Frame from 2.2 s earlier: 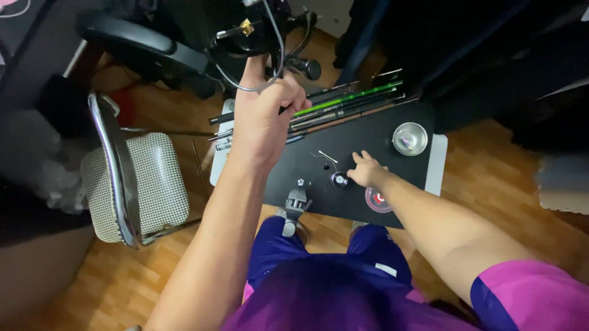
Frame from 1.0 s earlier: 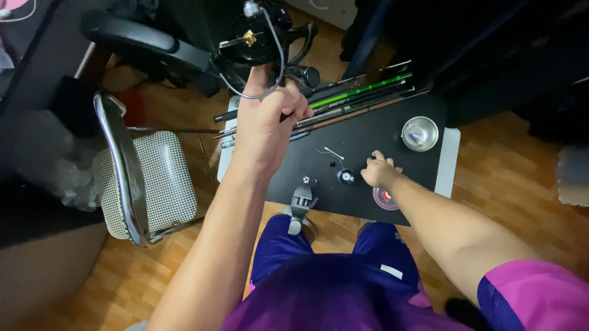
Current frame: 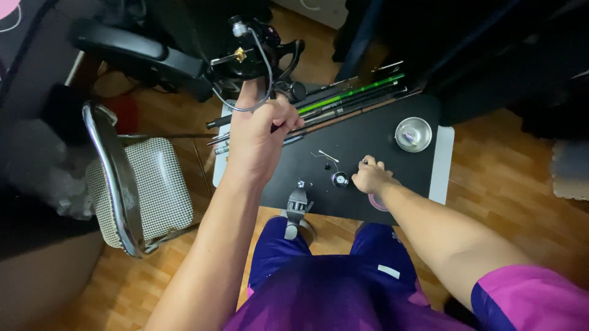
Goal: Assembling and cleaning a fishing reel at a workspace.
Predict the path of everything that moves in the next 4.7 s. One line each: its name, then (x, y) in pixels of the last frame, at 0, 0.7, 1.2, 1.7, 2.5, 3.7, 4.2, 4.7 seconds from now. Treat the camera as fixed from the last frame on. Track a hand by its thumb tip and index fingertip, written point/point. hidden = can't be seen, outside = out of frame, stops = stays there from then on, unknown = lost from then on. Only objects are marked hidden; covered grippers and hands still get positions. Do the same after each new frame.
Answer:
black spinning fishing reel: (250, 61) (262, 65) (261, 69) (261, 69) (253, 70) (248, 80) (256, 76) (261, 76)
left hand: (281, 109)/(277, 66) (290, 114)/(287, 79) (289, 115)/(288, 84) (288, 116)/(285, 100) (285, 116)/(278, 84) (281, 124)/(274, 83) (286, 121)/(282, 80) (290, 118)/(285, 79)
right hand: (355, 176)/(361, 162) (323, 190)/(312, 174) (327, 195)/(322, 179) (329, 193)/(323, 175) (329, 189)/(320, 174) (329, 184)/(317, 165) (328, 179)/(326, 172) (329, 180)/(327, 173)

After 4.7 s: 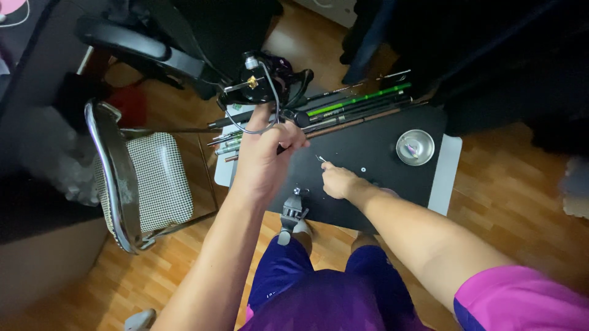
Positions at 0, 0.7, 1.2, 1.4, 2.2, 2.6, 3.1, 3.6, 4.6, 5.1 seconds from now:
black spinning fishing reel: (262, 87) (308, 112) (338, 144) (341, 151) (339, 143) (326, 144) (352, 143) (398, 169) (414, 184) (425, 195)
small black reel part with wire spring: (322, 164) hidden hidden hidden hidden (434, 161) (477, 155) (581, 139) (540, 139) (512, 148)
left hand: (289, 132)/(287, 90) (334, 168)/(330, 122) (363, 196)/(358, 153) (368, 201)/(366, 157) (364, 183)/(358, 163) (356, 183)/(353, 157) (383, 185)/(374, 167) (431, 233)/(413, 166) (402, 207)/(405, 202) (400, 218)/(410, 203)
right hand: (329, 184)/(328, 176) (370, 168)/(364, 149) (406, 173)/(392, 140) (406, 172)/(391, 142) (422, 175)/(425, 154) (453, 160)/(439, 145) (502, 159)/(481, 140) outside/(587, 124) (538, 155)/(532, 122) (527, 165)/(503, 125)

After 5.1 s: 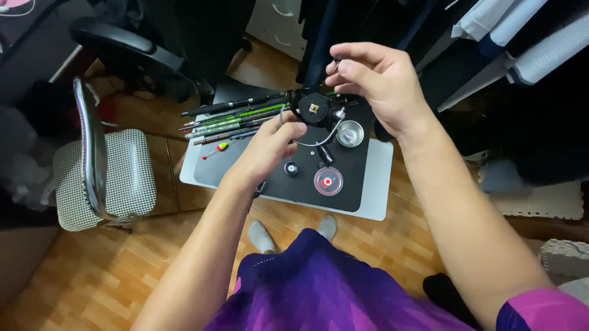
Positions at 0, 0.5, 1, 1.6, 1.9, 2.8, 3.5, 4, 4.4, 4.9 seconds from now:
black spinning fishing reel: (314, 111) (288, 117) (272, 120) (277, 121) (275, 115) (274, 91) (241, 51) (253, 51) (261, 52) (268, 57)
small black reel part with wire spring: (338, 61) (302, 83) (283, 81) (287, 79) (289, 80) hidden (343, 39) (324, 34) (328, 44) (332, 54)
left hand: (299, 125)/(309, 122) (280, 134)/(287, 119) (268, 139)/(274, 123) (269, 139)/(275, 124) (269, 134)/(274, 119) (265, 104)/(269, 89) (245, 76)/(247, 96) (261, 74)/(266, 69) (273, 78)/(275, 59) (277, 77)/(282, 73)
right hand: (343, 66)/(334, 51) (306, 92)/(299, 73) (288, 85)/(283, 75) (294, 77)/(291, 72) (296, 74)/(293, 72) (324, 33)/(316, 25) (353, 38)/(345, 41) (335, 30)/(326, 34) (343, 44)/(327, 47) (346, 54)/(332, 56)

